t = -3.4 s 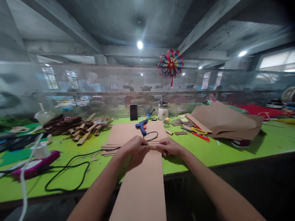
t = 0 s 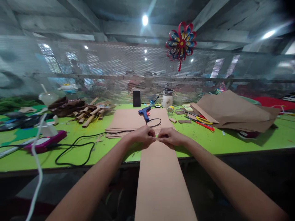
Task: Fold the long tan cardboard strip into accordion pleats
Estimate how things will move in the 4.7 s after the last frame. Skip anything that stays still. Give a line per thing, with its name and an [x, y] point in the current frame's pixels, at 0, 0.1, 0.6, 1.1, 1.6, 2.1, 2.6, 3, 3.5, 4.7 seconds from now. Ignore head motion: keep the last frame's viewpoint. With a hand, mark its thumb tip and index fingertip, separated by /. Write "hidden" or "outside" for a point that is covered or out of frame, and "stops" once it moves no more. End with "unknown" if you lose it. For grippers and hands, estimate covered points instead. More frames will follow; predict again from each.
long tan cardboard strip: [161, 179] [162, 179] [161, 180] [162, 184] [162, 183] [163, 183] [162, 178] [161, 169] [155, 164] [169, 168]
left hand: [155, 140]/[155, 140] [154, 140]/[155, 140] [153, 140]/[153, 140] [153, 140]/[152, 141] [150, 140]/[150, 142] [150, 143]/[150, 145] [153, 137]/[150, 143] [159, 136]/[150, 141] [157, 136]/[150, 139] [161, 137]/[155, 140]
right hand: [159, 140]/[159, 141] [159, 140]/[158, 141] [160, 140]/[159, 141] [162, 140]/[163, 141] [169, 141]/[169, 142] [173, 142]/[170, 144] [169, 145]/[169, 145] [171, 142]/[167, 141] [170, 136]/[163, 131] [160, 133]/[165, 137]

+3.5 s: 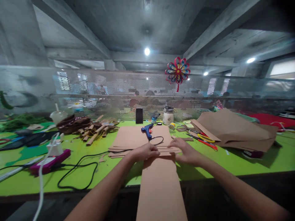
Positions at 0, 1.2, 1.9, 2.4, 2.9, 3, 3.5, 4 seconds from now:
long tan cardboard strip: [160, 188] [176, 193] [175, 190] [175, 193] [174, 196] [174, 196] [173, 196] [166, 201]
left hand: [162, 155]/[154, 158] [165, 157]/[159, 159] [166, 156]/[160, 159] [160, 156]/[157, 158] [161, 156]/[158, 157] [160, 154]/[157, 157] [158, 154]/[154, 158] [163, 154]/[160, 157]
right hand: [174, 154]/[167, 149] [165, 152]/[169, 156] [165, 151]/[169, 155] [166, 150]/[170, 154] [166, 150]/[170, 154] [166, 149]/[170, 153] [166, 149]/[171, 153] [163, 151]/[168, 156]

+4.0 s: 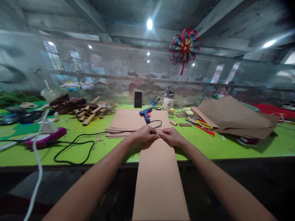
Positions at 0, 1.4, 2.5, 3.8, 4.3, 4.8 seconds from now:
long tan cardboard strip: [159, 177] [157, 176] [165, 168] [139, 167] [163, 178] [156, 178]
left hand: [160, 137]/[156, 139] [157, 138]/[156, 139] [150, 134]/[147, 136] [157, 130]/[158, 132] [158, 140]/[156, 142] [153, 140]/[152, 141]
right hand: [159, 134]/[164, 139] [161, 138]/[164, 141] [167, 128]/[164, 127] [160, 135]/[161, 136] [158, 140]/[160, 143] [161, 141]/[161, 142]

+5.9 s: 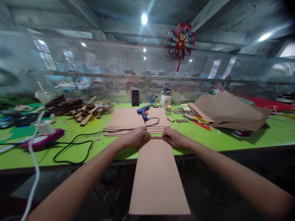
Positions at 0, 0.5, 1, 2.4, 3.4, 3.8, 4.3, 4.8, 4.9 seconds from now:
long tan cardboard strip: [157, 174] [157, 174] [157, 175] [153, 171] [157, 167] [158, 170] [154, 167] [156, 167] [157, 166]
left hand: [148, 138]/[150, 140] [149, 138]/[150, 140] [149, 139]/[148, 141] [157, 133]/[149, 137] [156, 132]/[154, 135] [158, 134]/[154, 137] [155, 133]/[150, 137] [152, 134]/[148, 137] [152, 134]/[149, 137]
right hand: [164, 137]/[164, 139] [166, 138]/[167, 139] [167, 139]/[167, 141] [166, 139]/[167, 141] [157, 130]/[162, 135] [158, 132]/[163, 136] [158, 134]/[162, 138] stops

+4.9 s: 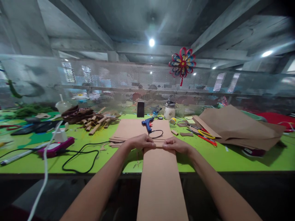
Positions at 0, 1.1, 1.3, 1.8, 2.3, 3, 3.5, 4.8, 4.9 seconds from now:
long tan cardboard strip: [161, 183] [169, 180] [163, 177] [160, 179] [164, 181] [166, 181] [165, 169] [164, 177] [164, 179]
left hand: [156, 147]/[153, 150] [156, 150]/[151, 152] [159, 148]/[154, 149] [161, 148]/[156, 151] [161, 146]/[155, 150] [156, 144]/[152, 148] [154, 138]/[153, 141] [158, 134]/[160, 140] [159, 138]/[159, 145]
right hand: [164, 148]/[168, 151] [166, 147]/[168, 149] [165, 146]/[166, 149] [161, 148]/[165, 151] [163, 144]/[167, 149] [168, 141]/[173, 146] [171, 136]/[169, 137] [166, 145]/[168, 148] [165, 146]/[169, 149]

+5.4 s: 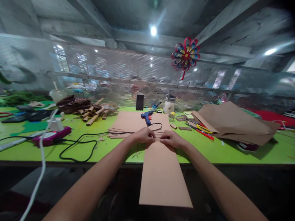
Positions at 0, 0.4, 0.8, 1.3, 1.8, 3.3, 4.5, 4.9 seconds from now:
left hand: [154, 140]/[154, 141] [153, 141]/[153, 141] [153, 141]/[153, 141] [153, 141]/[154, 143] [154, 141]/[153, 142] [154, 144]/[155, 144] [150, 139]/[147, 141] [156, 135]/[149, 141]
right hand: [160, 141]/[160, 141] [162, 143]/[161, 142] [162, 142]/[163, 142] [164, 141]/[164, 143] [167, 143]/[168, 143] [170, 146]/[170, 146] [171, 146]/[172, 148] [170, 142]/[170, 145]

